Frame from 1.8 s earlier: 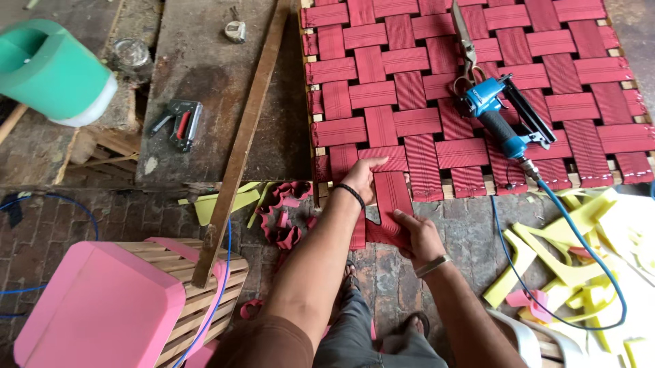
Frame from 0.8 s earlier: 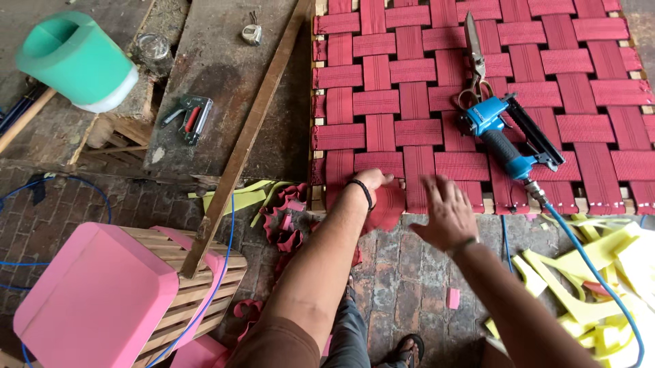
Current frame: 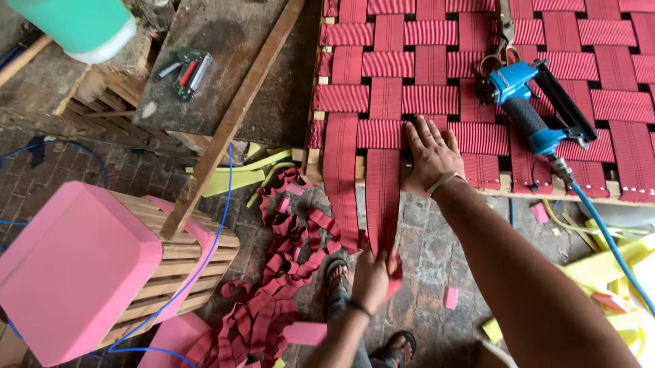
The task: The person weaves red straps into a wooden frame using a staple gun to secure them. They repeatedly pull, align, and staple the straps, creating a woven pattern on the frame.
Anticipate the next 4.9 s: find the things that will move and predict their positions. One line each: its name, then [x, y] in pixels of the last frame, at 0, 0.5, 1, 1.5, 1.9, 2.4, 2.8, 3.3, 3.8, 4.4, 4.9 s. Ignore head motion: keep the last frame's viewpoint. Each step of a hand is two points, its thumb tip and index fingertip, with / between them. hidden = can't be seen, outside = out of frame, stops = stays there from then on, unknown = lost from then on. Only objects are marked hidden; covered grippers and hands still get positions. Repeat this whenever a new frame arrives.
blue pneumatic staple gun: [530, 104] [530, 104] [530, 104] [530, 104] [530, 104] [530, 104] [530, 104] [530, 104] [530, 104] [516, 101] [429, 201]
red webbing strap: [383, 204] [380, 185] [380, 185] [381, 190] [381, 180] [372, 174] [371, 188] [371, 201] [376, 187] [381, 200] [394, 203]
left hand: [384, 249]/[395, 255] [382, 195]/[384, 200] [376, 214]/[375, 217] [382, 165]/[403, 186] [391, 168]/[392, 186] [379, 179]/[381, 200] [375, 212]/[378, 236] [371, 236]/[374, 253] [374, 202]/[370, 198] [374, 207]/[372, 195] [388, 211]/[386, 192]
right hand: [401, 164]/[408, 116] [399, 192]/[425, 171] [372, 193]/[374, 204] [377, 201]/[375, 205] [386, 220]/[395, 225] [387, 168]/[395, 122] [391, 158]/[393, 116] [390, 168]/[396, 125] [387, 170]/[403, 116] [468, 150]/[526, 109] [426, 232]/[432, 230]

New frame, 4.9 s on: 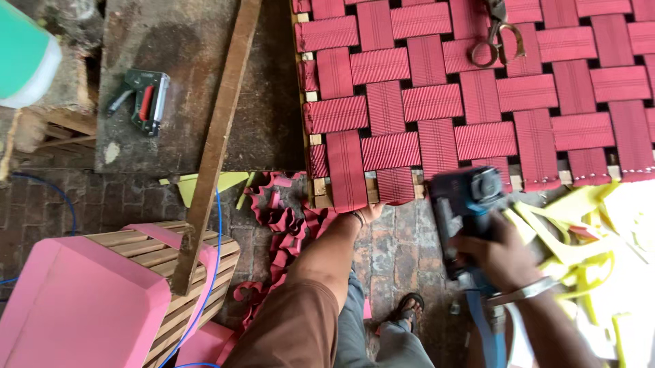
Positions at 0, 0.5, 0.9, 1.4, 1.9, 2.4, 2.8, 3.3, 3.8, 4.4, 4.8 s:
blue pneumatic staple gun: [466, 217] [440, 225] [413, 226] [426, 228] [447, 222] [449, 171] [432, 104] [244, 75] [203, 53] [181, 55] [177, 39]
red webbing strap: [395, 187] [405, 192] [400, 188] [404, 185] [399, 194] [363, 209] stops
left hand: [390, 197]/[384, 177] [392, 201]/[386, 178] [394, 198]/[388, 177] [398, 196]/[393, 180] [397, 206]/[400, 209] [402, 216]/[380, 167] [387, 173]/[357, 174] [137, 141]/[141, 136] outside outside outside
right hand: [457, 239]/[461, 234] [430, 246]/[436, 247] [405, 245]/[414, 250] [414, 247]/[422, 252] [436, 231]/[440, 242] [446, 180]/[417, 171] [436, 122]/[407, 117] [291, 56]/[282, 69] [245, 55]/[224, 57] [221, 58]/[208, 63] [221, 50]/[208, 50]

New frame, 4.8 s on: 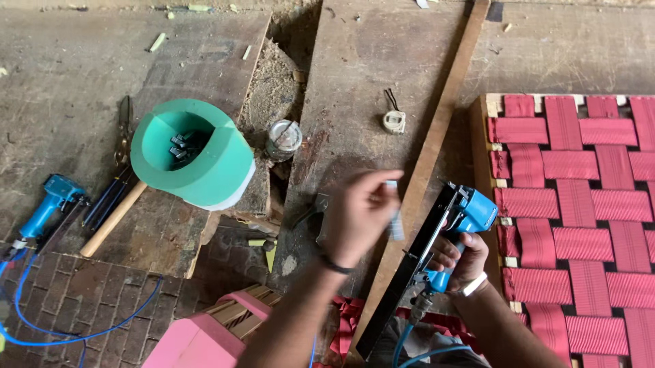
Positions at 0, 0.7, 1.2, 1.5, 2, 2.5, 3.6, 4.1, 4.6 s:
blue pneumatic staple gun: [448, 237] [635, 304] outside outside outside stops
red webbing strap: outside outside outside outside [547, 366] [580, 356] outside outside outside
left hand: [391, 190]/[397, 175] [569, 342]/[562, 322] [615, 324]/[640, 343] [575, 331]/[563, 326] [514, 337]/[519, 320] [559, 280]/[568, 286] [564, 312]/[576, 332] outside outside
right hand: [465, 236]/[445, 227] [645, 307]/[617, 292] outside outside [542, 339]/[580, 331] [590, 331]/[567, 330] outside/[628, 331] outside/[618, 325] outside/[615, 322]

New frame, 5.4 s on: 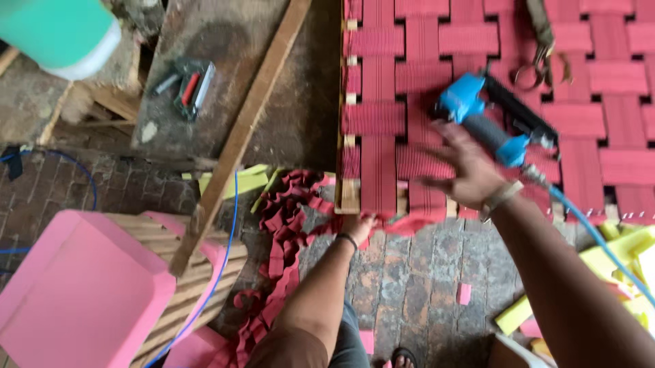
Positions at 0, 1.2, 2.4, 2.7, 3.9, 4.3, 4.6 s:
blue pneumatic staple gun: [491, 121] [404, 241] [405, 235] [447, 217] [614, 123] stops
large metal scissors: [542, 43] [542, 43] [542, 43] [542, 43] [526, 39] [488, 27] [515, 42]
red webbing strap: [379, 199] [395, 217] [396, 215] [387, 220] [411, 250] [408, 244] [408, 237]
left hand: [376, 210]/[376, 204] [384, 224]/[385, 221] [391, 225]/[397, 238] [383, 232]/[384, 228] [414, 244]/[398, 245] [412, 235]/[404, 248] [407, 231]/[393, 239]
right hand: [424, 189]/[430, 138] [405, 261]/[411, 278] [404, 255]/[413, 271] [445, 240]/[456, 227] [512, 89]/[522, 76] [487, 76]/[504, 56] [507, 73]/[510, 64]

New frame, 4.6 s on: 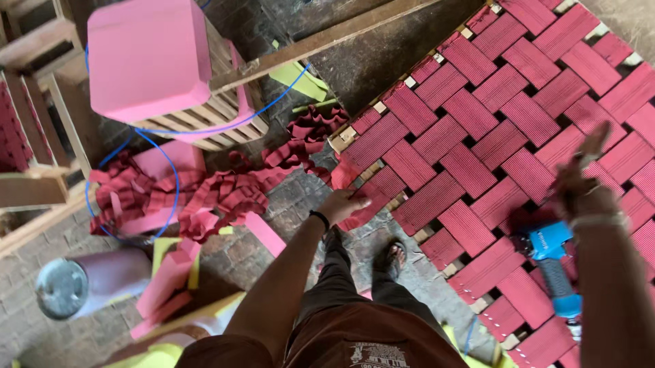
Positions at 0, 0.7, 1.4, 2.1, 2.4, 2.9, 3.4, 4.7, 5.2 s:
blue pneumatic staple gun: [551, 261] [551, 261] [551, 261] [551, 261] [551, 261] [551, 261] [551, 261] [551, 261] [548, 216]
large metal scissors: [585, 158] [447, 269] [421, 237] [415, 226] [420, 221] [397, 193] [396, 190] [494, 127] [477, 118]
red webbing strap: [366, 202] [368, 208] [367, 211] [356, 169] [359, 168] [352, 179] [352, 179] [327, 174] [327, 174]
left hand: [370, 200]/[359, 198] [374, 206]/[357, 211] [378, 207]/[367, 215] [352, 165]/[338, 157] [361, 168]/[355, 163] [351, 178]/[349, 180] [352, 176]/[348, 175] [278, 135]/[283, 129] [381, 196]/[397, 184]
right hand: [561, 181]/[574, 180] [454, 290]/[456, 296] [421, 266]/[438, 272] [419, 252]/[428, 262] [426, 244]/[429, 252] [397, 216]/[405, 227] [399, 211]/[403, 224] [461, 158]/[475, 149] [512, 238]/[570, 236]

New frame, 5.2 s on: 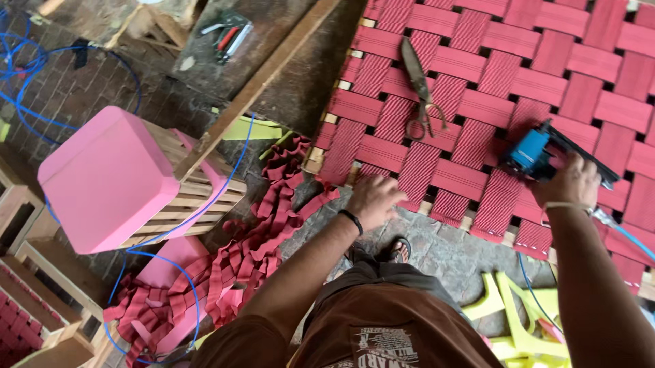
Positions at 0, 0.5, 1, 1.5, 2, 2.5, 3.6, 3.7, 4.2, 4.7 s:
blue pneumatic staple gun: [548, 155] [539, 234] outside outside outside outside [638, 350] [638, 343] [632, 335] [619, 325]
left hand: [396, 216]/[403, 197] [442, 227]/[454, 215] [612, 302]/[638, 300] outside outside outside [640, 287]/[639, 283] [637, 286]/[636, 282] [620, 282]/[620, 280] [604, 264]/[624, 265]
right hand: [522, 184]/[567, 157] [528, 248]/[550, 245] outside outside outside outside outside outside outside [650, 340]/[651, 350]

